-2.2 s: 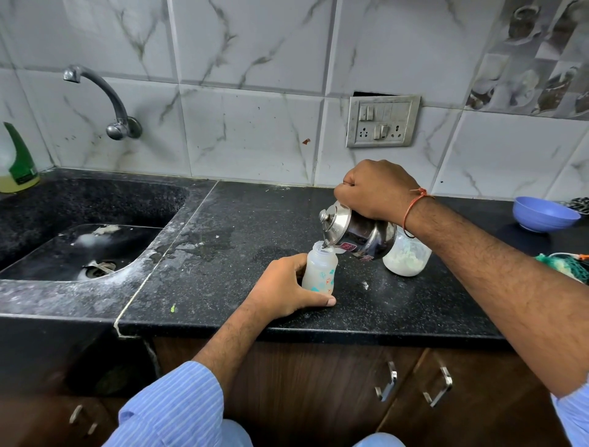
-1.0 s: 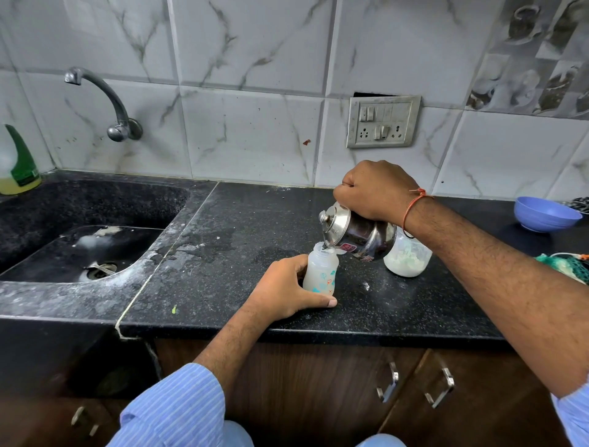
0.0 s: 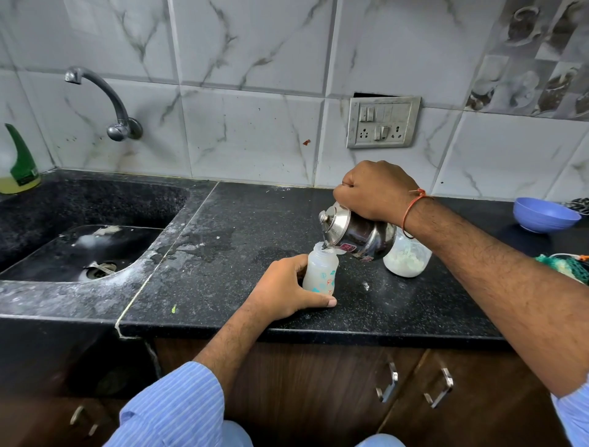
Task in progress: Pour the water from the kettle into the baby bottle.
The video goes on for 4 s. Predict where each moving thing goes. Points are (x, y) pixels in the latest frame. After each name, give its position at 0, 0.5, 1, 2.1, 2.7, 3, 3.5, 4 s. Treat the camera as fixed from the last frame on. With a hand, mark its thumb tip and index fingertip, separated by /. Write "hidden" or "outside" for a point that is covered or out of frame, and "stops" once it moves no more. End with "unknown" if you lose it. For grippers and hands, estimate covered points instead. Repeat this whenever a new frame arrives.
right hand: (345, 190)/(360, 202) (346, 190)/(360, 203) (346, 190)/(360, 203) (352, 192)/(372, 203) (366, 196)/(388, 208) (363, 194)/(384, 205) stops

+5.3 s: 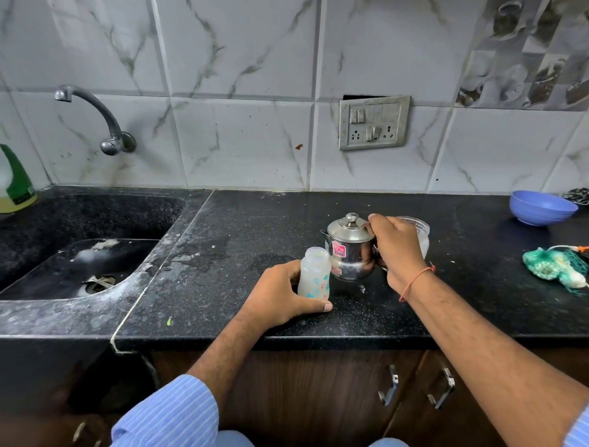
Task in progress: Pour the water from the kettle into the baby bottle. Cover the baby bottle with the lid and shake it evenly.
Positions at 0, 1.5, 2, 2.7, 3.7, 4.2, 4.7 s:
small steel kettle: (351, 249) (276, 246) stops
blue screw ring with nipple: hidden hidden hidden hidden (337, 226) (344, 223) (323, 247)
clear plastic bottle cap: hidden hidden hidden hidden (331, 248) (306, 241) (306, 241)
right hand: (370, 218)/(370, 230) (293, 214)/(288, 231) (295, 216)/(300, 231) (283, 225)/(289, 224) (331, 228)/(340, 213) (336, 234)/(339, 209) (321, 264)/(312, 227)

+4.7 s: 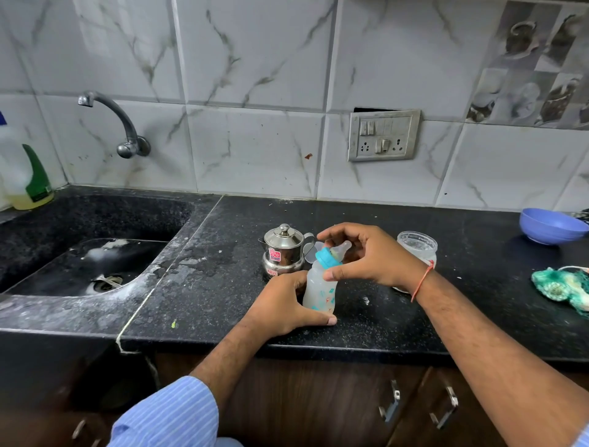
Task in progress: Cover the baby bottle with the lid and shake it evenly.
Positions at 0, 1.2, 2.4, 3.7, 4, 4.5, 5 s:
blue screw ring with nipple: (329, 257) (324, 266) stops
right hand: (325, 275)/(319, 237) (327, 273)/(319, 250) (316, 290)/(325, 253) (327, 274)/(325, 253) (327, 267)/(317, 257) (322, 270)/(326, 250) (329, 274)/(323, 253)

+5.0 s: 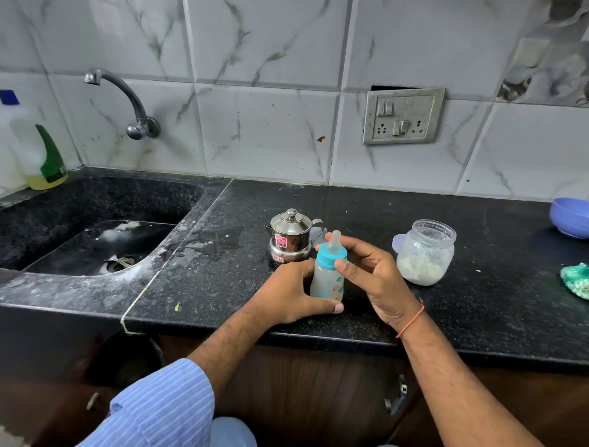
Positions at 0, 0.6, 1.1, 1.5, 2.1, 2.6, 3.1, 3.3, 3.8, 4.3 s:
left hand: (342, 306)/(330, 275) (343, 305)/(331, 273) (343, 305)/(331, 274) (342, 305)/(331, 276) (333, 288)/(330, 263) (338, 292)/(329, 260) stops
right hand: (336, 262)/(331, 240) (328, 265)/(326, 234) (331, 264)/(327, 239) (327, 268)/(328, 237) (341, 264)/(332, 237) (331, 266)/(335, 235) (332, 271)/(334, 237) (326, 268)/(333, 233) (334, 264)/(331, 235) (353, 226)/(344, 222)

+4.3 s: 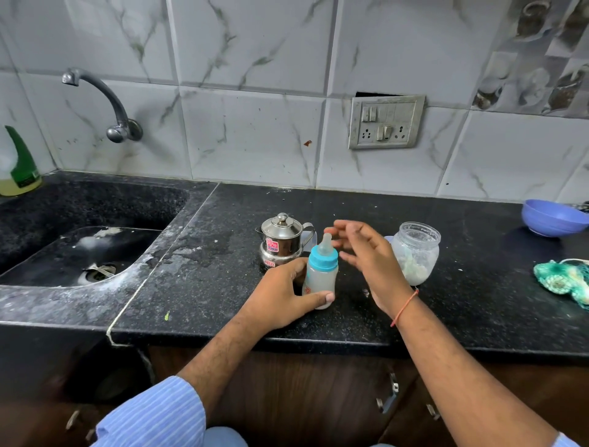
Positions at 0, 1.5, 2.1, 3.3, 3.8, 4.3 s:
translucent baby bottle: (319, 282) (319, 282) (320, 281) (322, 280) (358, 238) (360, 235)
blue screw ring with nipple: (323, 257) (323, 258) (323, 261) (325, 260) (392, 226) (395, 225)
clear plastic bottle cap: (308, 240) (331, 235) (326, 247) (327, 247) (404, 223) (407, 222)
left hand: (330, 296)/(322, 266) (331, 295)/(321, 267) (323, 293)/(319, 268) (325, 309)/(318, 247) (332, 308)/(313, 233) (334, 310)/(315, 233)
right hand: (344, 229)/(335, 226) (329, 247)/(333, 217) (310, 283)/(325, 232) (311, 286)/(341, 220) (357, 235)/(388, 215) (359, 229)/(388, 215)

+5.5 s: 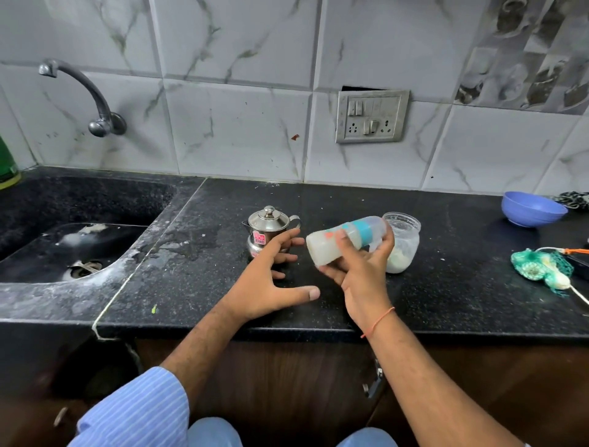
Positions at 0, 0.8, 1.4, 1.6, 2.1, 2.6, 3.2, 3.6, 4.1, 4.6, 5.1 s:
translucent baby bottle: (331, 244) (315, 257) (334, 239) (316, 254) (341, 237) (340, 240) (311, 275) (338, 239) (331, 245) (323, 251) (314, 271)
blue screw ring with nipple: (362, 232) (337, 229) (366, 224) (343, 228) (373, 227) (371, 227) (327, 246) (367, 221) (361, 224) (350, 226) (330, 239)
clear plastic bottle cap: (373, 229) (346, 219) (378, 220) (354, 220) (386, 225) (383, 223) (333, 235) (379, 215) (373, 217) (360, 217) (336, 227)
left hand: (317, 292)/(301, 228) (317, 301)/(302, 231) (318, 302)/(302, 227) (319, 303)/(303, 229) (319, 303)/(304, 230) (313, 279)/(305, 239) (274, 243)/(296, 252) (272, 240)/(295, 244) (274, 241)/(296, 248) stops
right hand: (329, 242)/(361, 220) (318, 241)/(351, 209) (335, 236)/(372, 213) (321, 241)/(356, 212) (338, 236)/(373, 217) (339, 236)/(370, 216) (314, 255)/(343, 220) (338, 232)/(370, 208) (333, 237)/(368, 210) (328, 238)/(361, 208) (320, 245)/(348, 211)

